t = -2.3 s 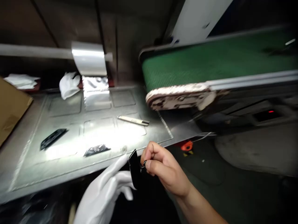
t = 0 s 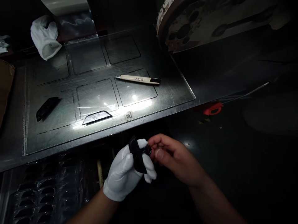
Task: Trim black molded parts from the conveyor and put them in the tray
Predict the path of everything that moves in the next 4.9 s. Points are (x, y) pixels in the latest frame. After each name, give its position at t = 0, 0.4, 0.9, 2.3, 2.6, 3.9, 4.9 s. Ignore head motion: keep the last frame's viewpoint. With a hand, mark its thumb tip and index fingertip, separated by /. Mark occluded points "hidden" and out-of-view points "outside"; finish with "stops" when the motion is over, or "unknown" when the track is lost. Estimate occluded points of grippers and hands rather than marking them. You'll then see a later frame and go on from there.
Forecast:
black molded plastic part: (137, 156) (140, 160) (137, 157) hidden (92, 162) (107, 174) (109, 171)
cream utility knife: (139, 80) (139, 80) (139, 80) (121, 78) (133, 82) (130, 155) (128, 172)
left hand: (131, 153)/(145, 142) (148, 171)/(152, 149) (140, 160)/(148, 145) unknown
right hand: (150, 153)/(147, 147) (145, 157)/(150, 159) (142, 153)/(143, 155) (114, 67)/(109, 68) (135, 81)/(130, 78) (129, 167)/(124, 170) (132, 178)/(117, 173)

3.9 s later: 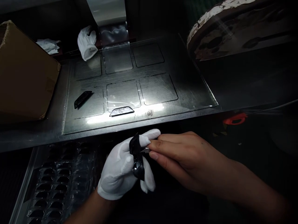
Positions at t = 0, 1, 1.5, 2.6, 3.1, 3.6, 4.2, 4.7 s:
black molded plastic part: (137, 157) (137, 156) (134, 155) (145, 163) (146, 166) (129, 149) stops
cream utility knife: (148, 149) (146, 165) (179, 131) (154, 142) (154, 146) (167, 145) (156, 150) (156, 151)
left hand: (133, 154)/(149, 136) (132, 151)/(148, 140) (131, 153)/(146, 142) (150, 157)/(160, 156) (147, 153)/(153, 185) (124, 146)/(133, 138) (127, 150)/(130, 139) (131, 151)/(131, 140)
right hand: (154, 156)/(148, 158) (156, 166)/(141, 160) (181, 138)/(163, 127) (168, 146)/(158, 140) (175, 147)/(170, 151) (175, 151)/(165, 145) (169, 154)/(158, 151) (172, 155)/(166, 159)

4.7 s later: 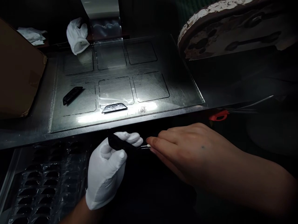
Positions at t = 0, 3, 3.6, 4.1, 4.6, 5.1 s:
black molded plastic part: (124, 144) hidden hidden (129, 145) (105, 135) (115, 92)
cream utility knife: (148, 147) hidden (185, 84) stops
orange air blow gun: (219, 116) hidden (250, 166) (222, 116) (223, 113) (223, 113)

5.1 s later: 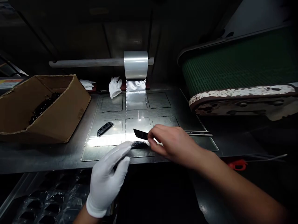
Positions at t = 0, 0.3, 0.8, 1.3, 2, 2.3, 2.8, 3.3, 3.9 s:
black molded plastic part: (142, 134) (148, 123) (145, 131) (136, 139) stops
black molded plastic part: (139, 145) (141, 144) (141, 149) (142, 150) (137, 149) (137, 149) (137, 149) (137, 149) (130, 165)
cream utility knife: (197, 133) (197, 133) (197, 133) (197, 133) (192, 131) (147, 136) (142, 141) (180, 126) (175, 123)
left hand: (128, 159)/(132, 148) (136, 145)/(139, 147) (134, 155)/(141, 149) (134, 159)/(140, 150) (123, 143)/(127, 135) (126, 144)/(130, 137) (127, 144)/(130, 138) (128, 145)/(134, 139) (130, 158)/(138, 161)
right hand: (150, 140)/(151, 142) (154, 127)/(155, 129) (154, 136)/(154, 136) (143, 137)/(146, 138) (192, 132)/(191, 131) (157, 141)/(151, 136) (149, 143)/(143, 140) (192, 132)/(182, 123) (188, 129)/(182, 122)

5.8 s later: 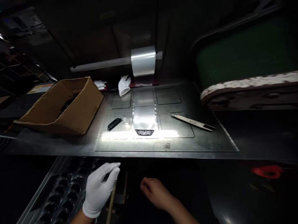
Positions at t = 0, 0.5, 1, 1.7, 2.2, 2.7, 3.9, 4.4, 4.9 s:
black molded plastic part: (145, 132) (149, 133) (149, 133) (147, 132) (146, 127) (151, 131) hidden hidden hidden
left hand: (117, 168)/(118, 169) (145, 134)/(148, 135) (146, 134)/(146, 136) (145, 128)/(148, 133) (143, 120)/(146, 120) (149, 129)/(152, 131) unknown

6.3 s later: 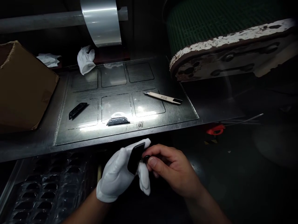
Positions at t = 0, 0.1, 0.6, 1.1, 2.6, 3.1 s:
black molded plastic part: (136, 158) (141, 156) (136, 159) (139, 161) (111, 156) hidden
left hand: (122, 146)/(148, 140) (115, 143)/(147, 139) (127, 151)/(146, 142) (136, 161)/(148, 149) (114, 152)/(124, 146) unknown
right hand: (148, 157)/(142, 157) (149, 160)/(144, 154) (151, 161)/(143, 155) (146, 157)/(148, 160) (165, 136)/(162, 128) outside

